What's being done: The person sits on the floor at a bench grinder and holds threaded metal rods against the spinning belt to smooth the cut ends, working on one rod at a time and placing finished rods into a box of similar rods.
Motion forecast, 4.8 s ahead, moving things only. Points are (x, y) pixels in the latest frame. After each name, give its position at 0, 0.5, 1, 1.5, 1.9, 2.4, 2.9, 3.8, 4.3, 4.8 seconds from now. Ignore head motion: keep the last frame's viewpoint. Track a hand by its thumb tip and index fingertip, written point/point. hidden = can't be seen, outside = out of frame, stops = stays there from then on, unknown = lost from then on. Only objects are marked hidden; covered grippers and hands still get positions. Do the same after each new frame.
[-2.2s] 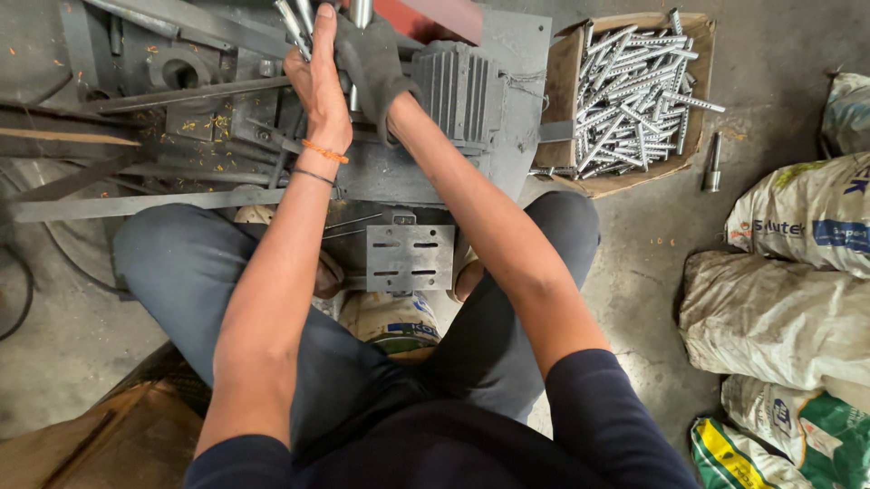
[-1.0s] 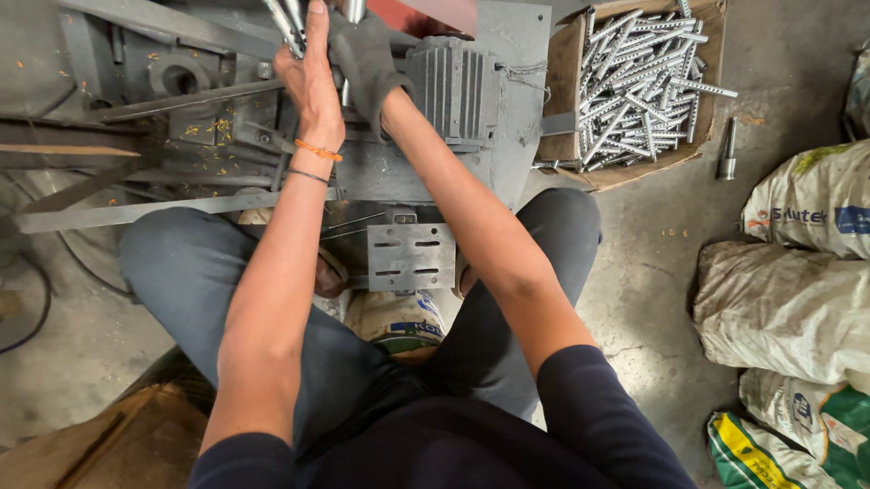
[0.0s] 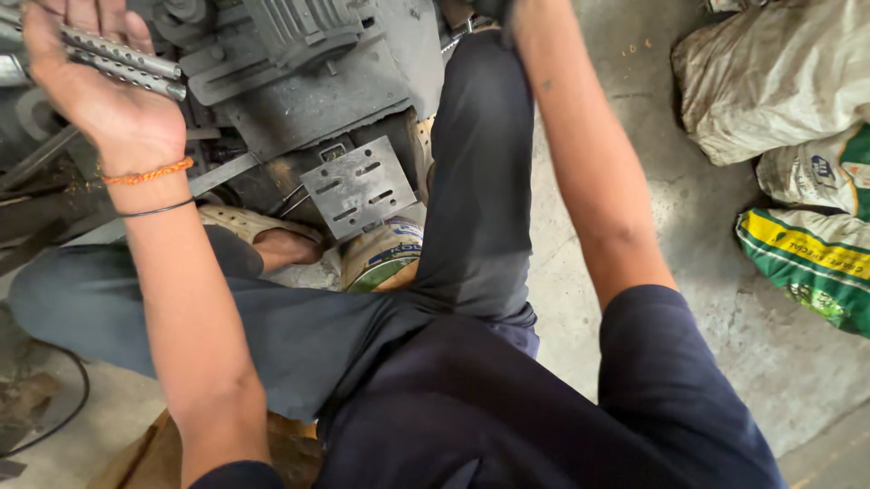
steel rod holder tool with collar: (210, 15) (296, 96) (374, 169) (318, 154) (237, 54) (211, 15) (207, 7) (198, 3) outside outside
bunch of perforated metal rods: (109, 60) (92, 60) (126, 74) (164, 91) (125, 48) (173, 52) (171, 39) (162, 41) (137, 25) outside
perforated silver metal rod: hidden hidden hidden (157, 67) (188, 1) outside outside outside outside outside
left hand: (34, 9)/(74, 24) outside/(42, 41) unknown
right hand: outside/(429, 2) outside (375, 194)/(371, 184) (301, 178)/(317, 166) (215, 82)/(234, 75) (185, 30)/(200, 37) (197, 28)/(205, 25) (187, 26)/(196, 28) (161, 3)/(172, 14) outside

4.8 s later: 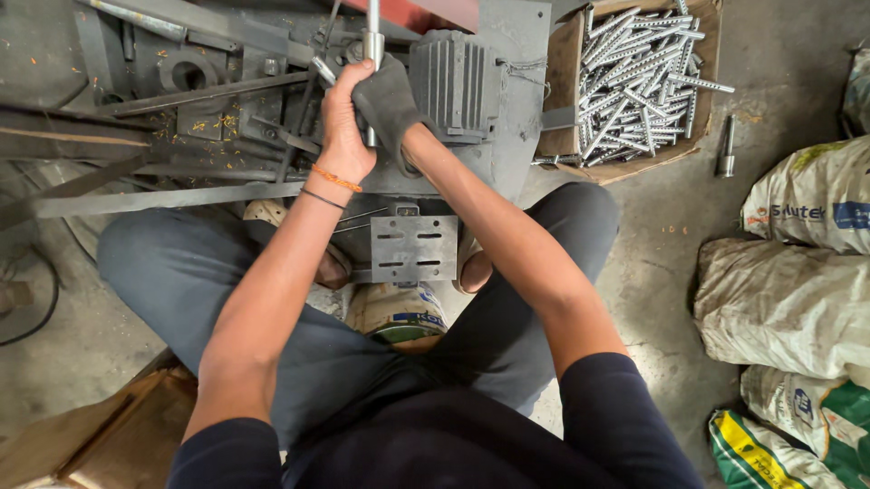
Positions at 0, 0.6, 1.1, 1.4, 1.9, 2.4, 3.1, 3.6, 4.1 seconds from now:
steel rod holder tool with collar: (372, 52) (370, 30) (372, 18) (373, 12) (372, 6) (368, 3) outside outside (338, 35)
bunch of perforated metal rods: (325, 72) (320, 49) (318, 28) (317, 19) (311, 11) (314, 12) (311, 4) (303, 12) (285, 63)
perforated silver metal rod: (374, 15) (371, 6) hidden hidden hidden hidden hidden hidden (338, 5)
left hand: (364, 63)/(375, 68) (362, 40)/(374, 48) (364, 19)/(374, 28) (365, 8)/(372, 17) outside/(355, 16) outside/(349, 13) outside outside/(341, 7) (297, 41)/(317, 85)
right hand: (346, 61)/(346, 67) (343, 40)/(343, 47) (340, 25)/(344, 31) (338, 23)/(342, 25) (334, 2)/(341, 18) outside/(344, 19) outside/(336, 15) outside/(327, 27) (297, 68)/(303, 76)

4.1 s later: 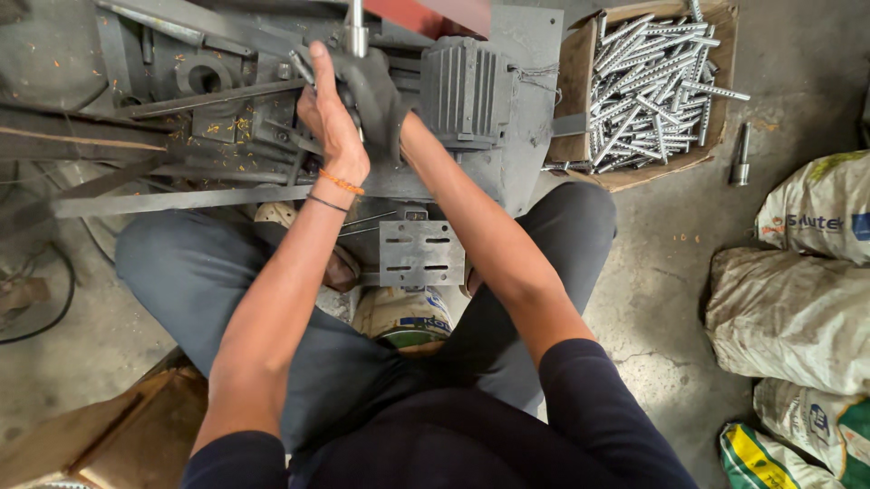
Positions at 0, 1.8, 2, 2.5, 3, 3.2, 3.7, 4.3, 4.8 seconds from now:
steel rod holder tool with collar: (356, 41) (469, 127) (431, 159) (425, 156) (426, 151) (412, 142) (404, 125) (394, 104) (387, 44)
bunch of perforated metal rods: (303, 68) hidden (197, 116) (228, 110) (333, 102) (375, 98) (362, 105) (349, 112) (335, 55)
perforated silver metal rod: hidden (195, 87) (214, 58) (238, 46) (307, 58) (382, 58) (403, 65) (397, 51) (389, 18)
left hand: (316, 47)/(334, 90) (126, 67)/(105, 84) (126, 44)/(143, 66) (150, 32)/(169, 59) (261, 52)/(274, 75) (399, 102)/(391, 113) (395, 124)/(412, 133) (379, 106)/(395, 113) (365, 41)/(380, 59)
right hand: (315, 73)/(321, 81) (451, 153)/(457, 135) (417, 185)/(422, 174) (410, 182)/(424, 171) (409, 176)/(423, 167) (388, 169)/(402, 163) (377, 141)/(381, 150) (367, 128)/(372, 137) (358, 69)/(368, 83)

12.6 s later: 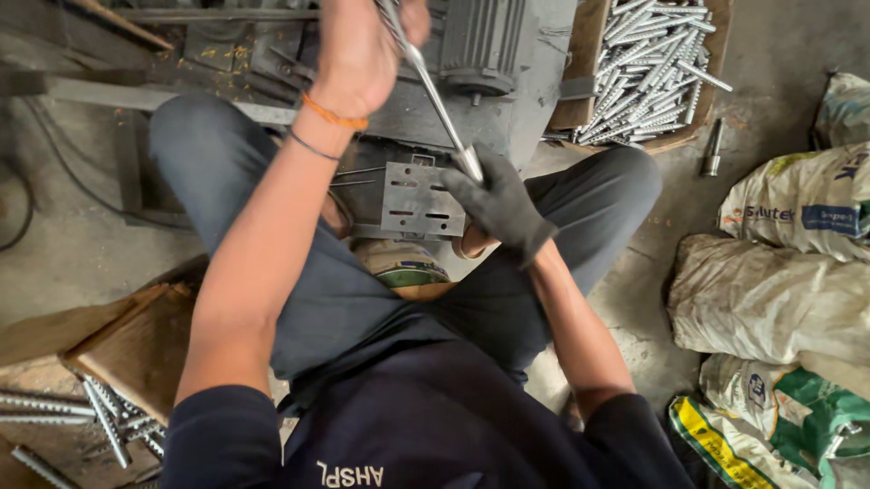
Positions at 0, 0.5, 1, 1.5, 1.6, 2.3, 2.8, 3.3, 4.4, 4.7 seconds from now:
steel rod holder tool with collar: (469, 164) (442, 28) (434, 2) (432, 2) outside outside outside outside outside outside
bunch of perforated metal rods: (391, 22) outside outside outside outside outside outside outside hidden hidden
left hand: outside (449, 21)/(467, 38) (439, 6)/(454, 23) (433, 6)/(448, 19) (430, 7)/(447, 18) (427, 3)/(441, 16) outside outside outside outside
right hand: (442, 173)/(450, 170) (425, 45)/(427, 53) (414, 13)/(413, 26) (409, 18)/(410, 24) (409, 18)/(409, 25) (402, 18)/(402, 25) (398, 7)/(397, 13) outside outside outside

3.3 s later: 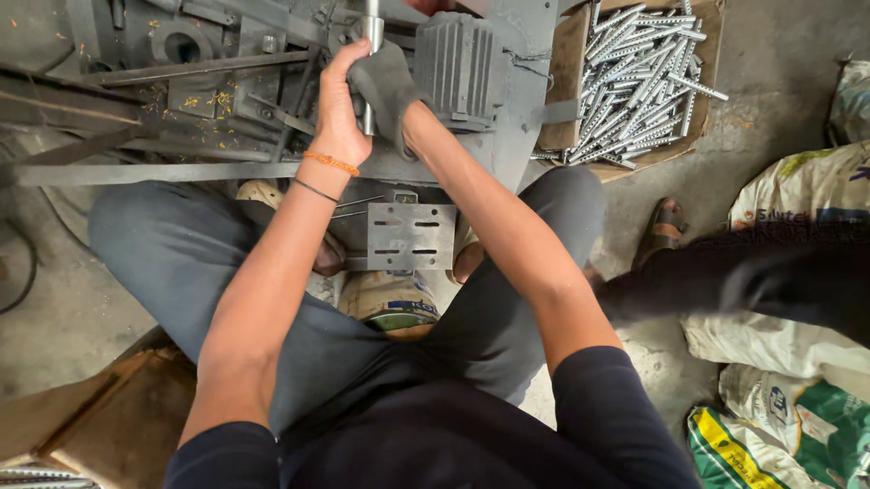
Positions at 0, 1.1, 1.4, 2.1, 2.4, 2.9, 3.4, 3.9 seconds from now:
steel rod holder tool with collar: (372, 35) (373, 16) (372, 11) outside outside outside outside outside
left hand: (358, 43)/(377, 49) outside outside outside outside outside outside outside
right hand: (344, 51)/(343, 56) (336, 2)/(341, 9) outside outside outside outside outside outside/(334, 6)

